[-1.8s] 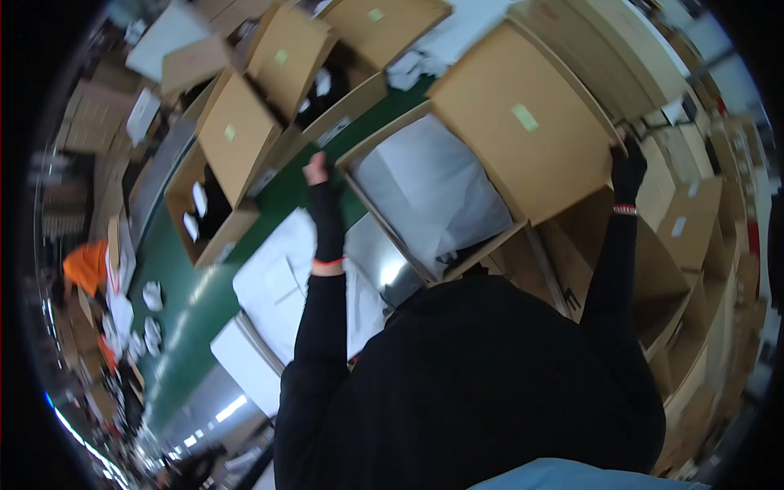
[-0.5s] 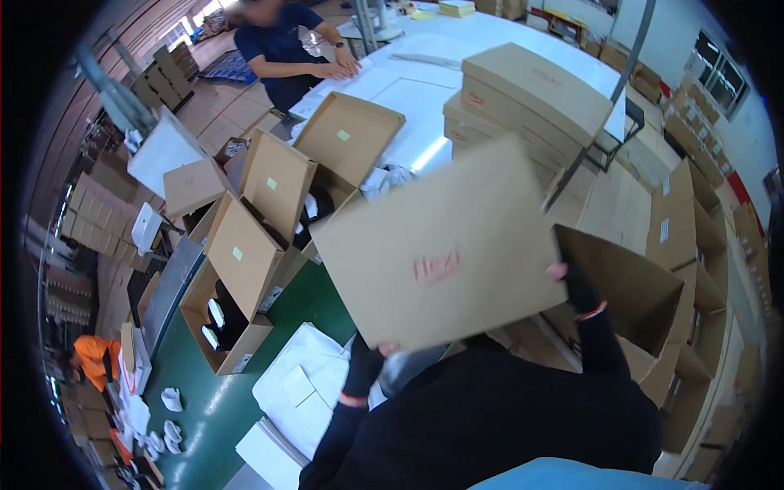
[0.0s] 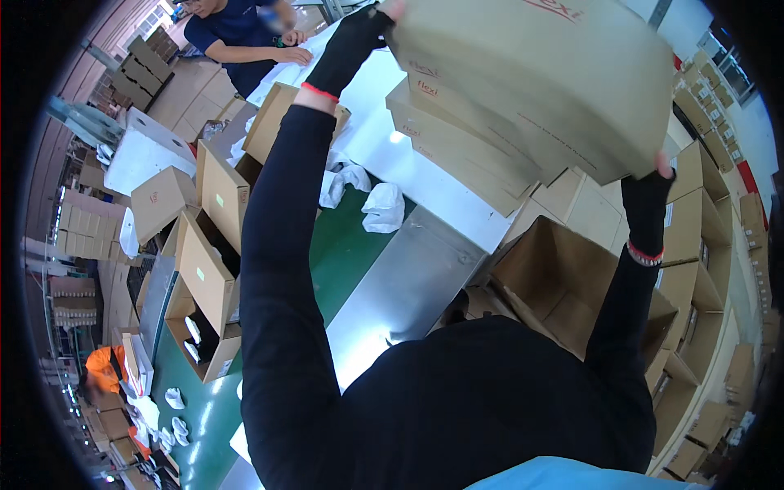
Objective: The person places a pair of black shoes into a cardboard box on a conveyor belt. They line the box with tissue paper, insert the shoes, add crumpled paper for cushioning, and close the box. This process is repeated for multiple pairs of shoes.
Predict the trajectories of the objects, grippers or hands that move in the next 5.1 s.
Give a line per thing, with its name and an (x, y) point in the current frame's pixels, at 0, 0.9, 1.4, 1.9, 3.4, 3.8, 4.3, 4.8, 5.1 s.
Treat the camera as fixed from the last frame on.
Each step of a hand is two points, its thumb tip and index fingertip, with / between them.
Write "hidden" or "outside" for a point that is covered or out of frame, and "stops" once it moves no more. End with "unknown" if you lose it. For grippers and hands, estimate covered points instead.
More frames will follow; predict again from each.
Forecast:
cardboard shoe box: (537, 71) (437, 162) stops
cardboard shoe box: (276, 135) (276, 135) (276, 135) (276, 135) (282, 293) (338, 297) (336, 321) (353, 318) (346, 333)
black ankle boot: hidden (261, 236) (261, 236) (261, 236) (261, 236) (317, 302) (314, 308) (258, 418) (272, 442)
black ankle boot: (274, 212) (274, 212) (274, 212) (274, 212) (274, 212) (365, 287) (357, 279) (286, 374) (299, 394)
left hand: (386, 10)/(398, 10) (379, 73)/(398, 85) (422, 130)/(399, 123) (255, 294)/(241, 292) (289, 350)/(279, 338) (318, 316)/(305, 302) (336, 332)/(304, 320) (281, 433)/(260, 432) (295, 442)/(281, 442)
right hand: (655, 149)/(634, 125) (518, 200)/(547, 169) (518, 215)/(540, 197) (317, 243)/(302, 229) (369, 312)/(367, 310) (407, 334)/(397, 324) (403, 340)/(388, 331) (418, 333)/(409, 326) (412, 347)/(403, 344)

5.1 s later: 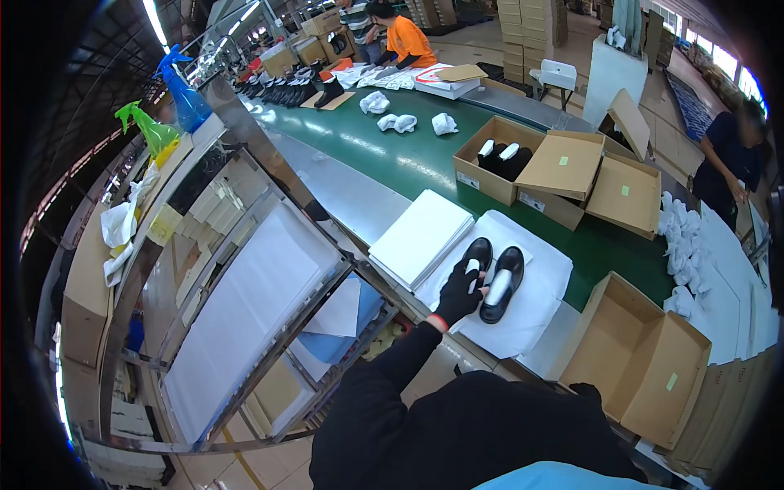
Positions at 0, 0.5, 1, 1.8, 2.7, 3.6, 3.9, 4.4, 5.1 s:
long translucent tissue paper sheet: (245, 312) (245, 312) (248, 311) (251, 312) (249, 316) (578, 322) (605, 319) (610, 341) (616, 353)
left hand: (485, 290)/(481, 273) (294, 253)/(297, 268) (263, 270)/(263, 267) (284, 260)/(286, 265) (273, 247)/(292, 247) (521, 287)/(519, 254) (522, 276)/(512, 247) (518, 267)/(512, 243) (577, 342)/(585, 313)
right hand: (571, 399)/(569, 390) (574, 391)/(571, 381) (571, 390)/(570, 378) (570, 387)/(569, 375) (564, 369)/(580, 355) (718, 360)/(730, 355) (730, 370)/(744, 362) (722, 361)/(731, 355) (682, 421)/(694, 393)

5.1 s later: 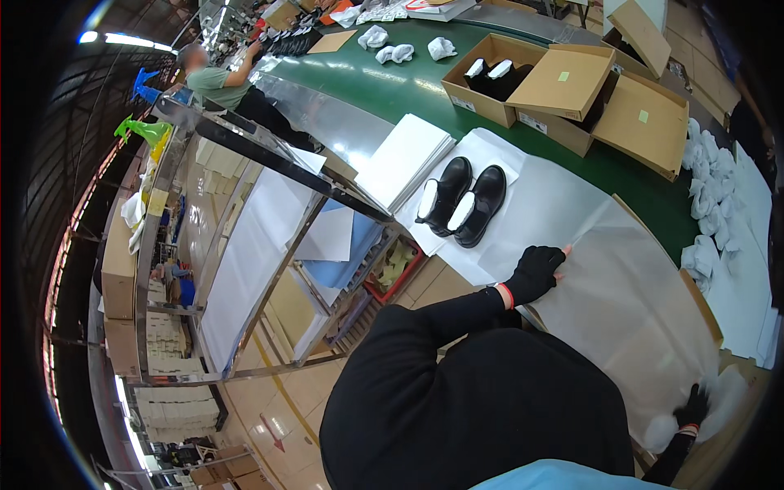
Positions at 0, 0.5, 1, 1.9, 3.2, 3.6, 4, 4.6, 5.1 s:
long translucent tissue paper sheet: (612, 300) (619, 295) (622, 298) (611, 291) (619, 303) (635, 318) (639, 328) (632, 329) (633, 332)
left hand: (558, 278)/(566, 246) (562, 277)/(567, 248) (560, 272)/(564, 247) (561, 274)/(565, 251) (561, 278)/(562, 252) (550, 286)/(559, 262) (549, 289)/(559, 264) (551, 297)/(566, 271) (493, 270)/(485, 245)
right hand: (677, 410)/(699, 379) (652, 244)/(660, 215) (660, 420)/(665, 411) (596, 200)/(605, 192) (620, 207)/(632, 192) (596, 281)/(620, 243) (602, 315)/(625, 268) (594, 283)/(626, 252) (586, 312)/(613, 263)

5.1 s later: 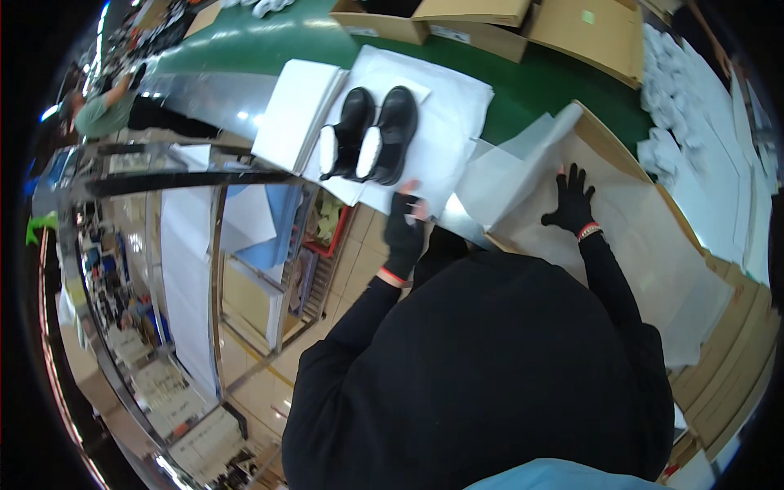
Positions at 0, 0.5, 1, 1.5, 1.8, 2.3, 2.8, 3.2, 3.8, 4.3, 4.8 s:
black ankle boot: (348, 132) (340, 137) (413, 225) (577, 206) (580, 202) (581, 181) (581, 176) (581, 176) (581, 176) (564, 175) (562, 169)
long translucent tissue paper sheet: (600, 239) (597, 224) (635, 259) stops
crumpled white paper ball: hidden hidden hidden hidden (664, 158) (664, 158) (646, 149) (637, 160) (570, 250) (530, 247) (518, 228)
left hand: (425, 207)/(408, 182) (330, 152)/(321, 151) (392, 180)/(397, 155) (504, 209)/(498, 175) (498, 224)/(508, 195) (495, 231)/(507, 203) (497, 234)/(500, 207) (557, 228)/(576, 174) (550, 254)/(585, 236) (512, 235)/(539, 228) (491, 197)/(497, 178)
right hand: (543, 222)/(563, 166) (532, 230)/(559, 172) (515, 235)/(494, 164) (603, 195)/(583, 185) (595, 191)/(574, 179) (603, 199)/(590, 197) (643, 158)/(658, 156) (645, 173)/(648, 145) (543, 243)/(539, 236) (564, 207)/(574, 169) (559, 205)/(565, 178)

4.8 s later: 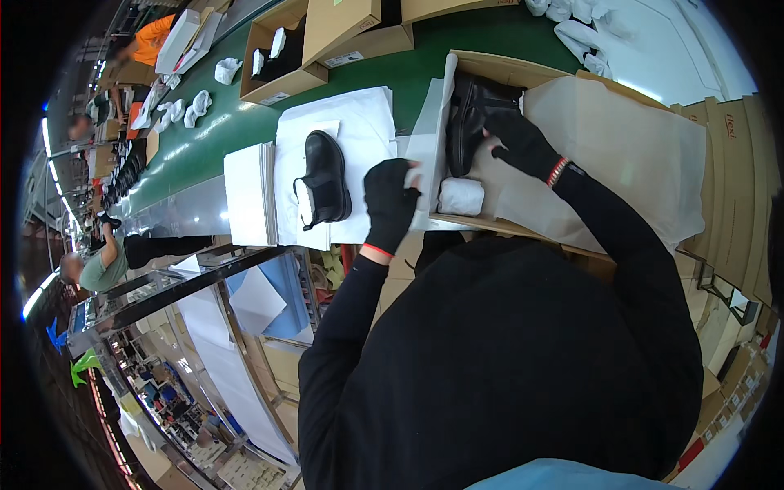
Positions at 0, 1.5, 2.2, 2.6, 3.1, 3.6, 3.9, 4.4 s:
long translucent tissue paper sheet: (576, 159) (565, 156) (558, 151) (586, 172) stops
stiff white paper sheet: (247, 196) (247, 196) (247, 196) (247, 196) (247, 195) (254, 195) (221, 189) (364, 95)
left hand: (421, 183)/(415, 164) (463, 207)/(444, 172) (446, 208)/(412, 155) (428, 189)/(398, 152) (243, 182)/(223, 189) (229, 213)/(223, 219) (221, 214)/(216, 219) (315, 137)/(313, 108)
right hand: (496, 152)/(483, 124) (581, 165)/(607, 113) (513, 192)/(499, 122) (500, 207)/(502, 145) (440, 203)/(429, 145) (373, 207)/(352, 159) (380, 204)/(367, 154) (568, 192)/(598, 152)

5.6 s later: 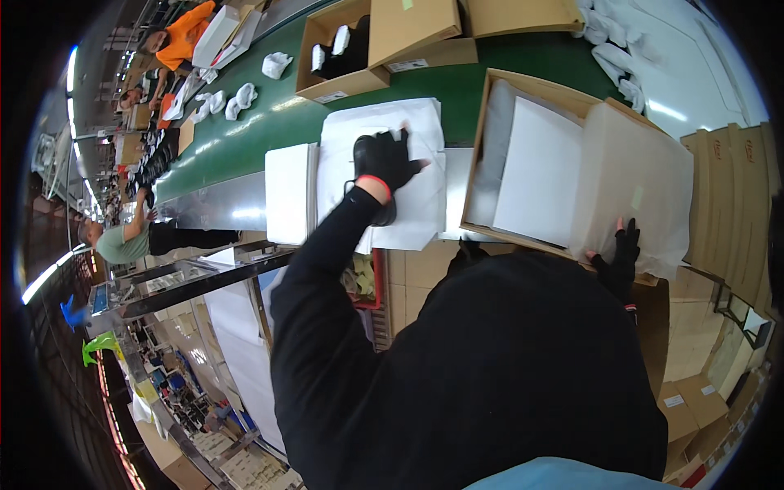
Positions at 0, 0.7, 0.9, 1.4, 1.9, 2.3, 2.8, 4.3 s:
black ankle boot: (371, 171) (555, 188) (558, 198) (555, 206) (555, 206) (555, 206) (555, 206) hidden
long translucent tissue paper sheet: (612, 184) (612, 184) (612, 184) (612, 184) (612, 184) (612, 184) (608, 203) (531, 158)
crumpled white paper ball: (625, 83) (625, 83) (625, 83) (627, 96) (658, 186) (586, 192) (572, 128) hidden
left hand: (423, 166)/(405, 124) (545, 196)/(534, 159) (561, 191)/(559, 160) (636, 115)/(629, 101) (646, 178)/(642, 167) (579, 205)/(598, 170) (565, 134)/(577, 117) (452, 182)/(466, 173)

